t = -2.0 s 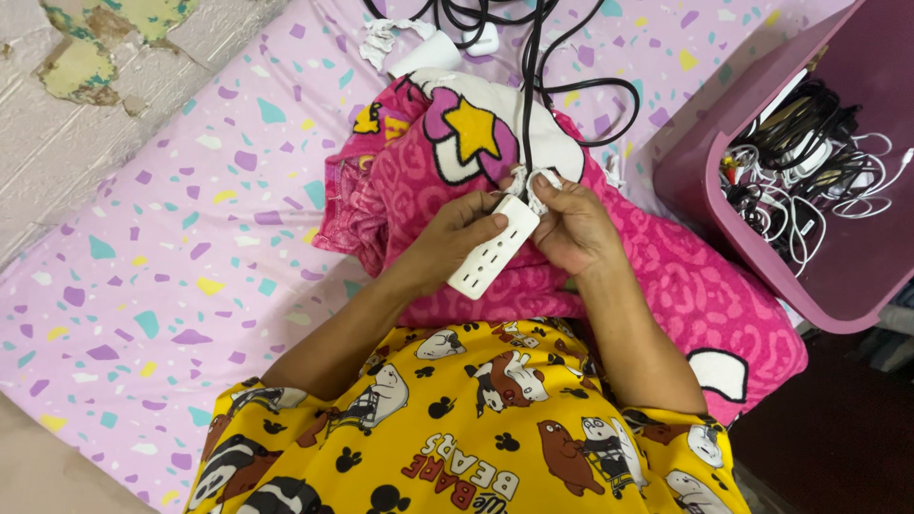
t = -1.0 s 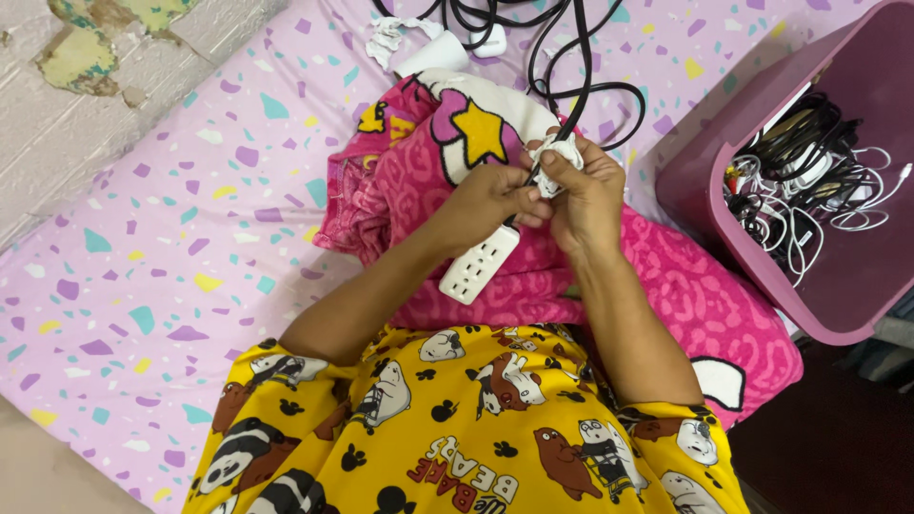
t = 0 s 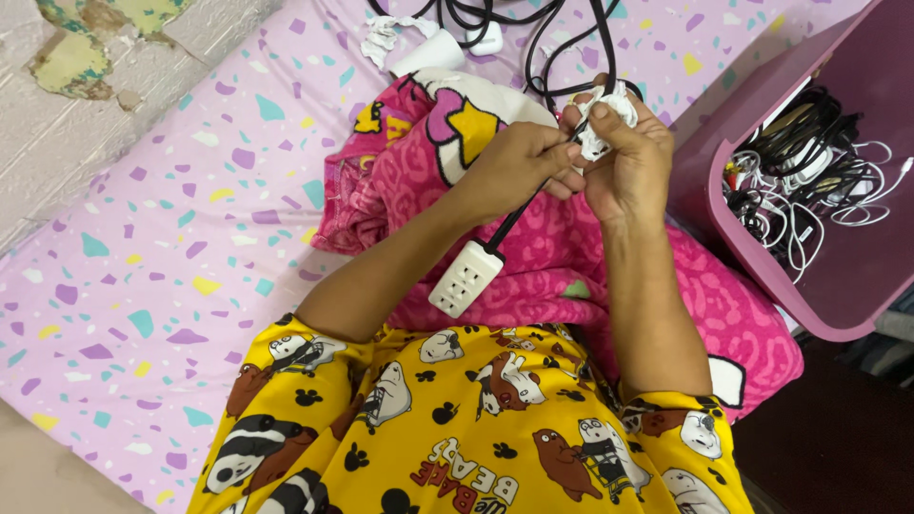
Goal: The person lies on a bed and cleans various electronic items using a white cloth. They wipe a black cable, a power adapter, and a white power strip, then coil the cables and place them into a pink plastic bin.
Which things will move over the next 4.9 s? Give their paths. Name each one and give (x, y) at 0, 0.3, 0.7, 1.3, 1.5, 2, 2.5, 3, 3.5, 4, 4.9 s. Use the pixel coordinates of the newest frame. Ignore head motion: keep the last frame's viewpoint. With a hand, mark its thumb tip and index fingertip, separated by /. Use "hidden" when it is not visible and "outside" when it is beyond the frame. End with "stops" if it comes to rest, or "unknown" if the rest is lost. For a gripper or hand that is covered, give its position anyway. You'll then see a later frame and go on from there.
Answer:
white power strip with black cord: (467, 278) (469, 280) (475, 282) (447, 289) (434, 301) (406, 318) (503, 215) (487, 221) (488, 219) (572, 151) (534, 203)
crumpled white cloth: (603, 120) (621, 104) (748, 46) (656, 63) (624, 79) (624, 71) (609, 106) (610, 109) (590, 124) (618, 104) (613, 110)
left hand: (575, 146)/(583, 162) (576, 150)/(585, 164) (583, 154)/(596, 168) (631, 79)/(621, 110) (610, 92)/(605, 113) (580, 132)/(572, 146) (590, 125)/(589, 147) (588, 131)/(578, 159) (590, 148)/(575, 158) (573, 179)/(566, 192) (588, 142)/(581, 165)
right hand: (598, 101)/(595, 92) (620, 79)/(624, 48) (755, 16)/(757, 6) (656, 46)/(677, 17) (619, 65)/(647, 41) (623, 45)/(617, 42) (603, 89)/(625, 66) (606, 91)/(603, 79) (573, 123)/(586, 86) (620, 79)/(615, 72) (608, 87)/(612, 72)

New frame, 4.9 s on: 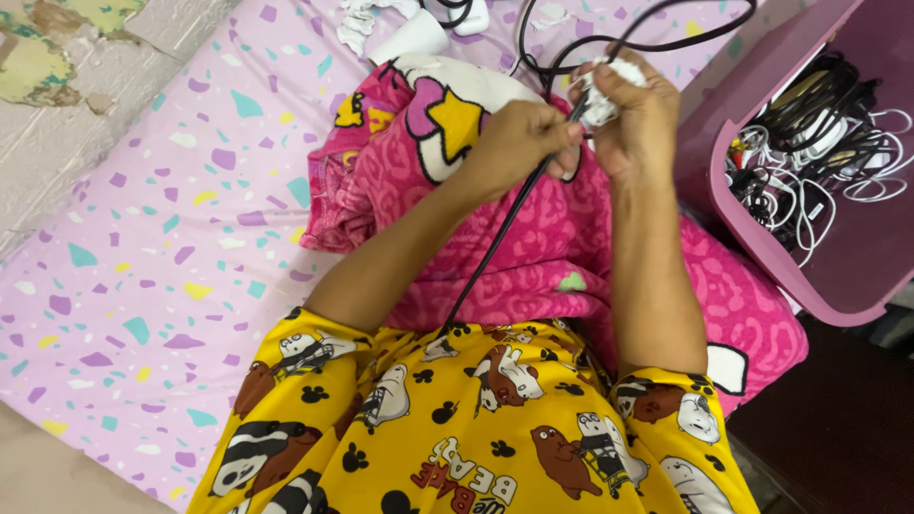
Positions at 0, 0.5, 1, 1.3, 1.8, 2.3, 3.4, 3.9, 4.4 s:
white power strip with black cord: (526, 193) (560, 174) (493, 207) (489, 222) (564, 167) (579, 151) (601, 120) (584, 136) (596, 118)
crumpled white cloth: (606, 91) (673, 61) (610, 93) (621, 87) (662, 70) (663, 72) (675, 72) (622, 104) (640, 98)
left hand: (580, 127)/(574, 151) (536, 212)/(539, 228) (584, 105)/(569, 126) (570, 131)/(568, 158) (538, 197)/(541, 221) (557, 176)/(566, 191) (579, 144)/(584, 159) (574, 159)/(579, 170) (591, 138)/(597, 158)
right hand: (600, 66)/(604, 50) (681, 21)/(682, 11) (596, 67)/(611, 39) (615, 57)/(622, 38) (671, 35)/(666, 23) (662, 44)/(664, 28) (660, 50)/outside (626, 73)/(620, 70) (626, 68)/(643, 49)

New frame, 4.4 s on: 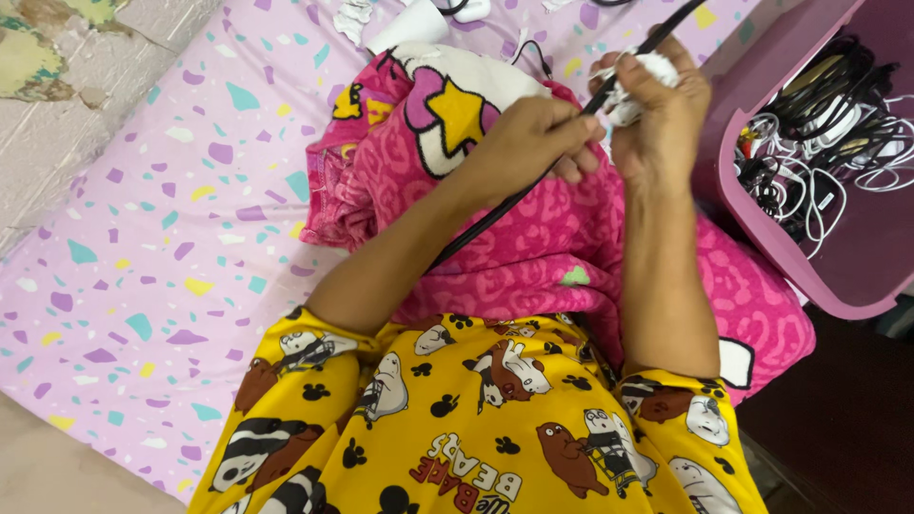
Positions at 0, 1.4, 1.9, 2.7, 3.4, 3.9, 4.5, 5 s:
white power strip with black cord: (594, 106) (503, 214) (505, 214) (496, 232) (509, 219) (594, 140) (577, 161) (597, 128)
crumpled white cloth: (638, 84) (630, 104) (615, 90) (633, 86) (630, 95) (636, 92) (666, 80) (626, 101)
left hand: (589, 126)/(595, 147) (600, 120)/(597, 144) (595, 104)/(590, 132) (601, 126)/(592, 147) (607, 126)/(600, 151) (587, 165)/(571, 173) (560, 191)/(562, 202) (599, 140)/(582, 161)
right hand: (624, 54)/(641, 33) (619, 77)/(640, 50) (642, 86)/(615, 80) (642, 62)/(617, 64) (635, 78)/(609, 82) (645, 71)/(623, 69) (671, 58)/(649, 65) (627, 84)/(608, 83)

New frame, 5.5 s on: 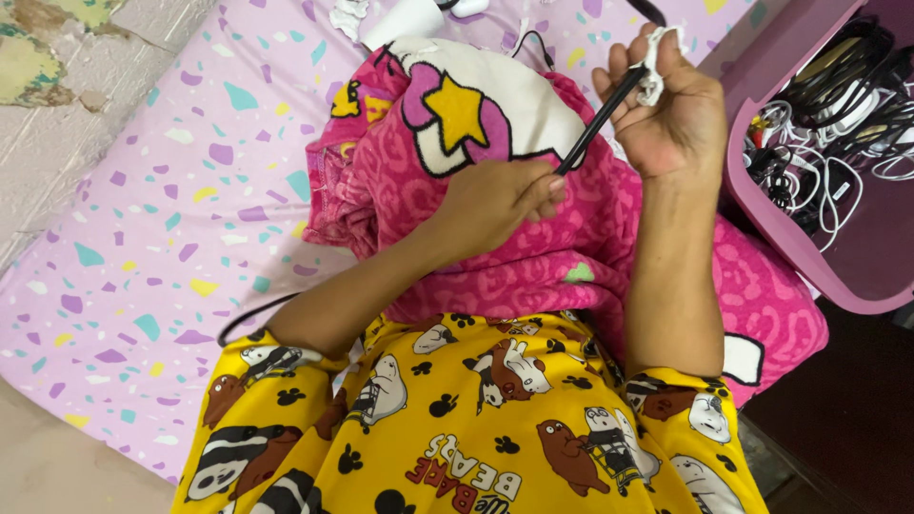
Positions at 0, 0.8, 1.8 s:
white power strip with black cord: (583, 143) (513, 219) (565, 176)
crumpled white cloth: (656, 64) (622, 97) (698, 72)
left hand: (555, 181)/(551, 200) (601, 128)/(586, 148) (546, 206)/(532, 218)
right hand: (677, 35)/(655, 32) (623, 85)/(605, 82) (720, 49)/(692, 34)

